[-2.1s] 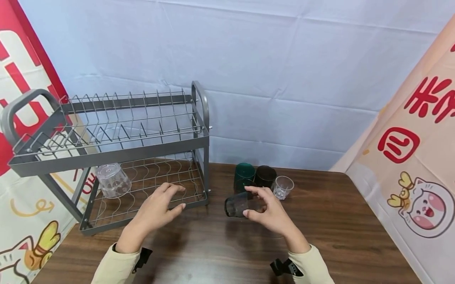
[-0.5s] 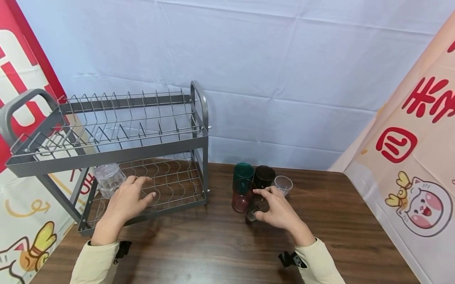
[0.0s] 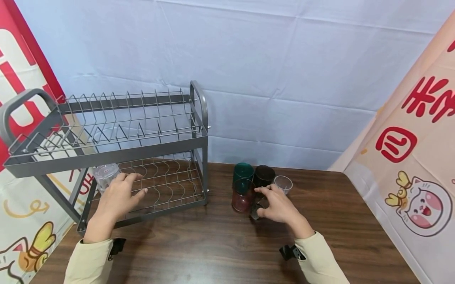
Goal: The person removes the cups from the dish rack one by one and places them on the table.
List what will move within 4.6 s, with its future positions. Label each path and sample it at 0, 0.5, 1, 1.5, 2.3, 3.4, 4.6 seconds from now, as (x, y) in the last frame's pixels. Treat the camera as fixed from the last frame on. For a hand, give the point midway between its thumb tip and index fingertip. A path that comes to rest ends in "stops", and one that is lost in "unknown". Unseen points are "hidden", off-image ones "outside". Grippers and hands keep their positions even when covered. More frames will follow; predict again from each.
left hand: (148, 183) (141, 180) (135, 176) (129, 173) (121, 170) (118, 172) (119, 167)
right hand: (262, 200) (263, 196) (263, 193) (263, 193) (262, 192) (262, 192) (263, 188)

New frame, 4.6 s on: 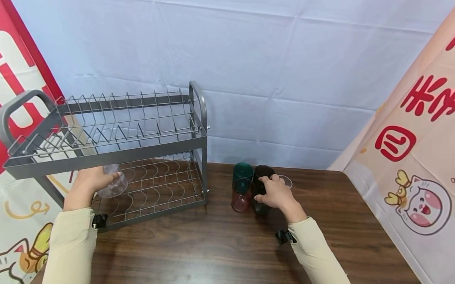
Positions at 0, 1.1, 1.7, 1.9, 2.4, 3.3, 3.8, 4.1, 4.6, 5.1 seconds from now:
clear faceted tumbler: (111, 180) (117, 182) (122, 185) (125, 185) (133, 185) (150, 188) (161, 190) (167, 190) (173, 190) (180, 190)
left hand: (118, 168) (126, 171) (135, 171) (138, 173) (146, 174) (162, 177) (172, 181) (177, 181) (181, 182) (184, 185)
right hand: (263, 188) (262, 194) (260, 198) (259, 200) (258, 201) (250, 201) (244, 201) (240, 203) (238, 205) (233, 203)

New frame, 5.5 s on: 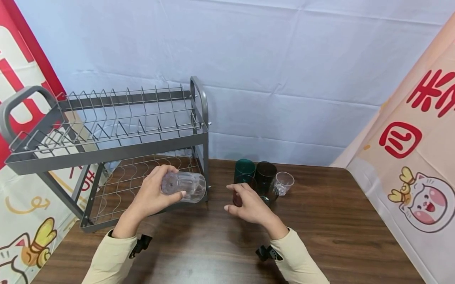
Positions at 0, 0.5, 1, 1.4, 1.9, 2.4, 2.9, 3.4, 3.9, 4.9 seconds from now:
clear faceted tumbler: (185, 187) (191, 190) (197, 191) (201, 191) (206, 194) (209, 194) (211, 195) (220, 202) (232, 204) (251, 208)
left hand: (186, 184) (190, 190) (193, 191) (197, 191) (201, 194) (204, 194) (205, 195) (207, 200) (211, 203) (221, 207)
right hand: (231, 196) (228, 195) (230, 190) (230, 187) (227, 186) (227, 187) (228, 188) (232, 194) (240, 198) (255, 201)

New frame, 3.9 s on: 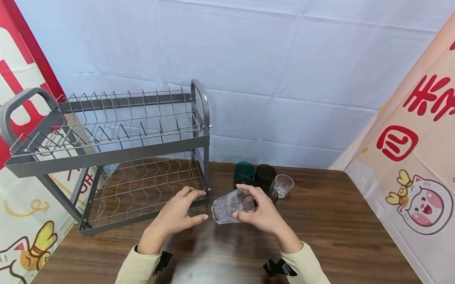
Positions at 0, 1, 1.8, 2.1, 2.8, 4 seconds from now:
clear faceted tumbler: (232, 207) (252, 210) (269, 214) (277, 213) (284, 208) (286, 200)
left hand: (211, 205) (222, 209) (234, 212) (238, 214) (247, 216) (256, 222)
right hand: (241, 200) (255, 204) (271, 206) (278, 206) (286, 201) (287, 193)

